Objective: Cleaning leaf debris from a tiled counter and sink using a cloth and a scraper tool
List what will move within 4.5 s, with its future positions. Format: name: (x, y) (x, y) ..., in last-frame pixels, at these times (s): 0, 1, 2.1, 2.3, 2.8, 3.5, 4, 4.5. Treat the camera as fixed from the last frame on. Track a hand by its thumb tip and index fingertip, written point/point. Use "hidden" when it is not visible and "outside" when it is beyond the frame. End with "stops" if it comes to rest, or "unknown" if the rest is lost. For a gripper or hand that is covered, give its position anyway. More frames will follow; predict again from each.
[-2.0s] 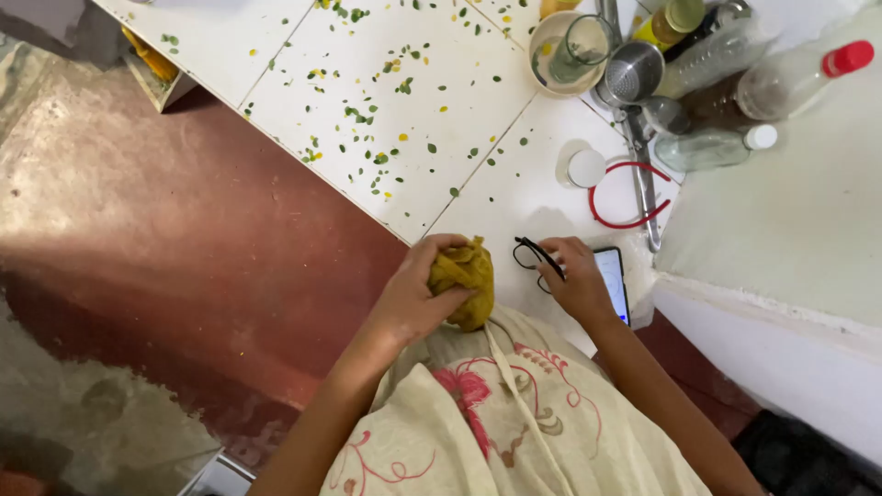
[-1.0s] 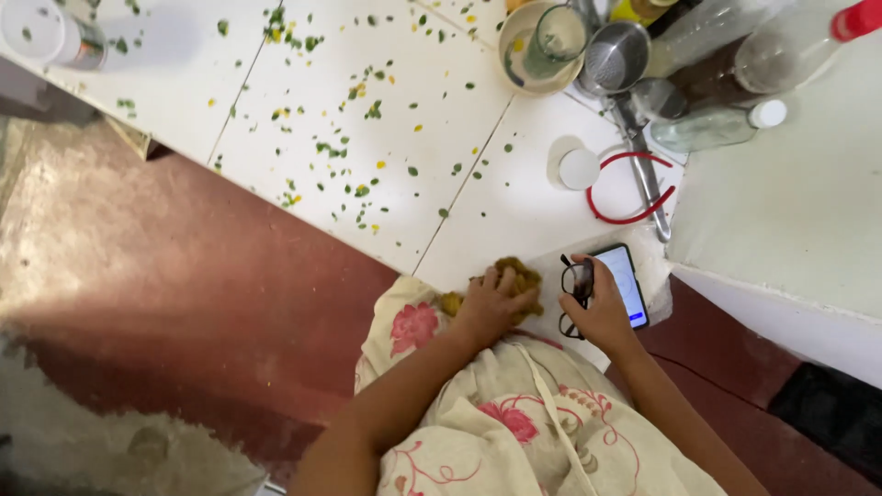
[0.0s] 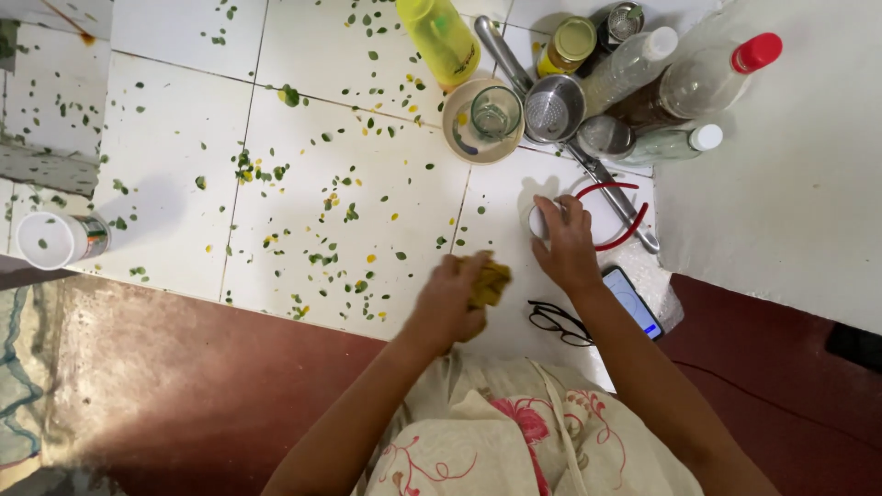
yellow cloth: (487, 281) (482, 256) (478, 241) (444, 237) (459, 267) stops
small white-lidded jar: (544, 220) (542, 271) stops
red headband: (612, 216) (612, 216) (572, 236) (530, 257) (487, 268) stops
clear drinking glass: (493, 114) (493, 114) (493, 114) (493, 114) (493, 114) (546, 169) (603, 242) (606, 240)
small metal utensil: hidden hidden hidden hidden hidden (550, 199) (604, 264) (604, 264)
left hand: (481, 314)/(486, 256) (472, 284)/(484, 242) (480, 268)/(478, 232) (513, 238)/(495, 224) (469, 220)/(459, 181) (477, 160)/(487, 137) (561, 145)/(599, 112) (544, 152)/(605, 124)
right hand: (536, 243)/(538, 199) (525, 296)/(539, 242) (542, 277)/(553, 273) (521, 293)/(516, 284) (510, 211)/(526, 176) (524, 196)/(568, 139) (589, 258)/(628, 220) (586, 252)/(636, 218)

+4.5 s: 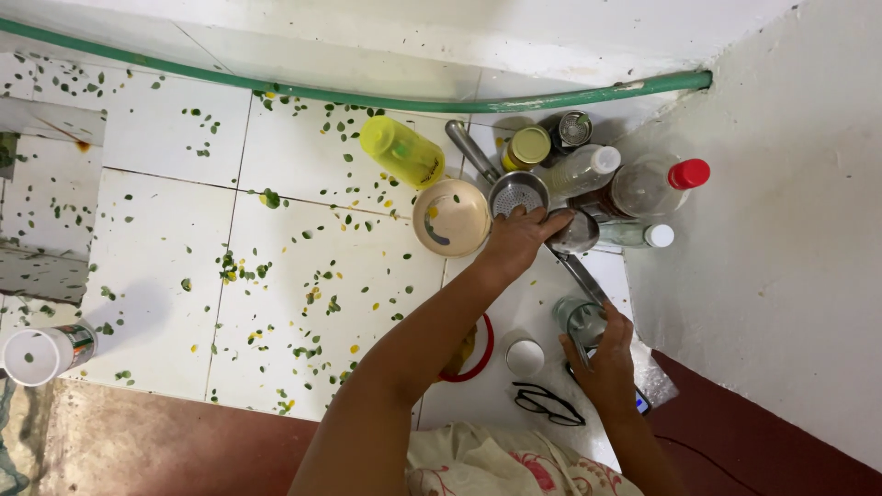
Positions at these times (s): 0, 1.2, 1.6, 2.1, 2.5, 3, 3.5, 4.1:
long-handled steel ricer press: (518, 197) (480, 297) (384, 339) (316, 392) (306, 365) (357, 313) (350, 340) (290, 371)
small steel cup: (573, 230) (550, 318) (292, 310) (139, 424) (155, 396) (238, 324) (183, 347) hidden
left hand: (516, 238)/(570, 211) (515, 322)/(542, 266) (349, 342)/(334, 299) (183, 415)/(156, 386) (179, 396)/(172, 388) (229, 308)/(243, 296) (142, 344)/(195, 305) (156, 376)/(243, 351)
right hand: (562, 339)/(607, 302) (571, 376)/(637, 353) (405, 404)/(410, 356) (384, 395)/(375, 368) (377, 369)/(360, 344) (419, 320)/(404, 296) (411, 346)/(409, 327) (336, 401)/(328, 373)

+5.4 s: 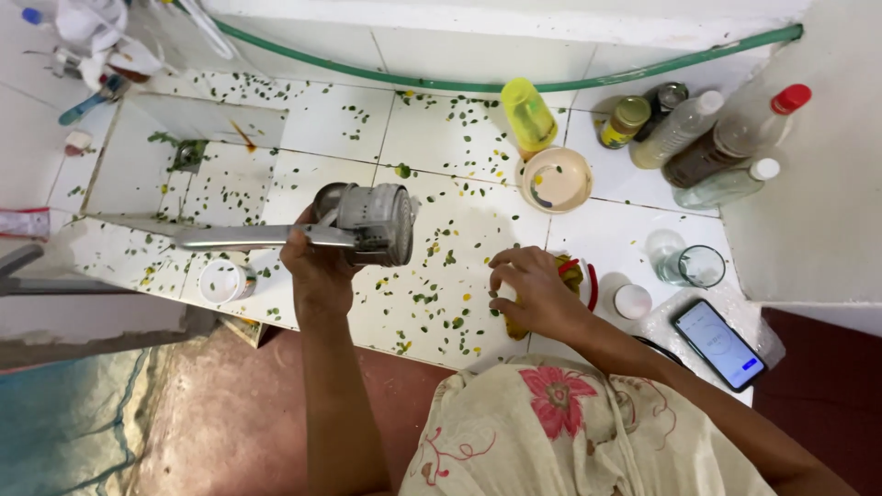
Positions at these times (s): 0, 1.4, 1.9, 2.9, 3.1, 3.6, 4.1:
red headband: (582, 282) (582, 282) (582, 282) (582, 282) (582, 282) (582, 282) (563, 290)
long-handled steel ricer press: (372, 225) (560, 270) (503, 285) (436, 233) (432, 234) (462, 217) (488, 233)
small steel cup: (333, 204) hidden hidden (400, 246) (397, 246) hidden hidden
beige bowl: (555, 180) (555, 180) (555, 180) (500, 225) (508, 228) (490, 238) (504, 246)
left hand: (294, 226)/(321, 200) (529, 287)/(510, 338) (532, 330)/(472, 235) (429, 252)/(416, 231) (426, 252)/(411, 224) (475, 241)/(443, 202) (502, 263)/(468, 214)
right hand: (490, 303)/(493, 289) (598, 255)/(545, 231) (527, 260)/(489, 265) (539, 221)/(525, 223) (542, 224)/(535, 230) (488, 270)/(488, 267) (559, 286)/(560, 267)

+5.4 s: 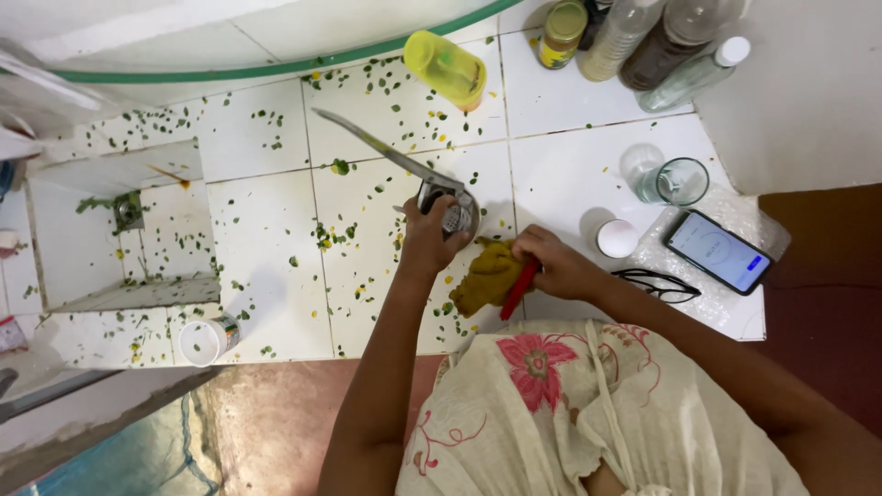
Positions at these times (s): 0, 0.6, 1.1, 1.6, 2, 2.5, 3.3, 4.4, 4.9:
yellow cloth: (488, 277) (488, 277) (488, 277) (488, 277) (488, 277) (527, 274) (660, 236) (592, 119) (553, 106)
red headband: (520, 285) (570, 270) stops
clear drinking glass: (674, 182) (674, 182) (667, 178) (549, 169) (498, 159) (515, 162) stops
right hand: (526, 278)/(520, 261) (545, 265)/(545, 247) (643, 180)/(683, 163) (540, 191)/(550, 156) (495, 182)/(497, 140) (531, 265)/(530, 245) (658, 217)/(641, 189) (588, 152)/(603, 107) (554, 137)/(569, 92)

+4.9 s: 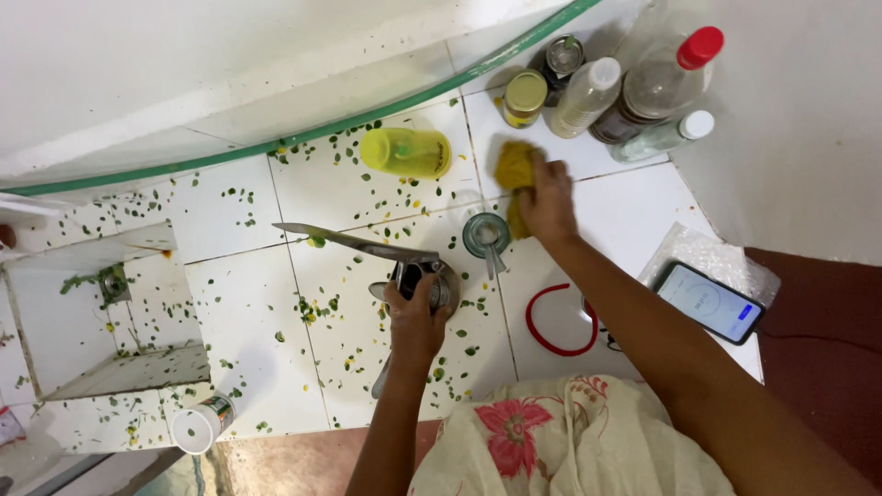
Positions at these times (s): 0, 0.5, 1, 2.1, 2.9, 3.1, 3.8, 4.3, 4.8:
yellow cloth: (517, 176) (478, 184) (561, 212) (523, 291) stops
clear drinking glass: (485, 234) (485, 234) (485, 234) (662, 190) (677, 176) stops
long-handled steel ricer press: (423, 282) (423, 281) (423, 281) (421, 279) (419, 278) (420, 278) (466, 261) (594, 168) (586, 161)
beige bowl: (449, 292) (449, 292) (449, 292) (449, 292) (449, 292) (449, 292) (495, 294) (597, 211) (588, 203)
small metal utensil: (492, 255) (492, 255) (492, 255) (675, 196) (577, 264) (556, 279) (450, 259) (598, 160) (604, 160)
left hand: (449, 310)/(433, 277) (450, 311)/(434, 278) (448, 308)/(433, 274) (446, 306)/(431, 271) (445, 305)/(430, 271) (447, 305)/(433, 271) (502, 309)/(505, 286) (578, 219)/(614, 215) (585, 202)/(612, 199)
right hand: (525, 192)/(535, 148) (493, 204)/(483, 164) (572, 237)/(571, 198) (625, 206)/(682, 168) (623, 232)/(666, 223) (530, 281)/(537, 259) (492, 278)/(496, 245) (567, 220)/(576, 199) (573, 208)/(577, 201)

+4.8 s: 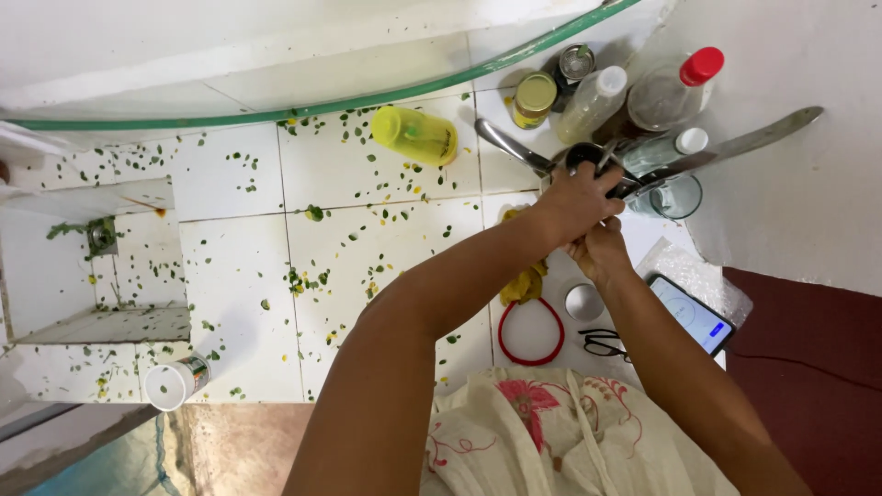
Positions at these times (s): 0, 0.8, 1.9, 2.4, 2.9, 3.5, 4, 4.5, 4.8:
yellow cloth: (524, 280) (422, 260) (403, 335) (488, 432) (268, 388) (226, 358) (434, 361) (288, 264) (372, 306)
red headband: (532, 331) (506, 332) (621, 251) (613, 240) (609, 248) stops
beige bowl: (586, 211) (565, 197) stops
left hand: (583, 209)/(609, 209) (449, 258)/(450, 239) (440, 299)/(431, 270) (507, 400)/(520, 386) (343, 343)/(356, 316) (278, 335)/(287, 309) (483, 355)/(493, 348) (373, 269)/(378, 255) (406, 327)/(412, 308)
right hand: (570, 214)/(575, 208) (525, 357)/(512, 350) (637, 286)/(633, 280) (625, 277)/(626, 276) (630, 285)/(619, 273) (532, 352)/(524, 345) (518, 352)/(508, 348) (459, 238)/(474, 208) (434, 185)/(474, 136)

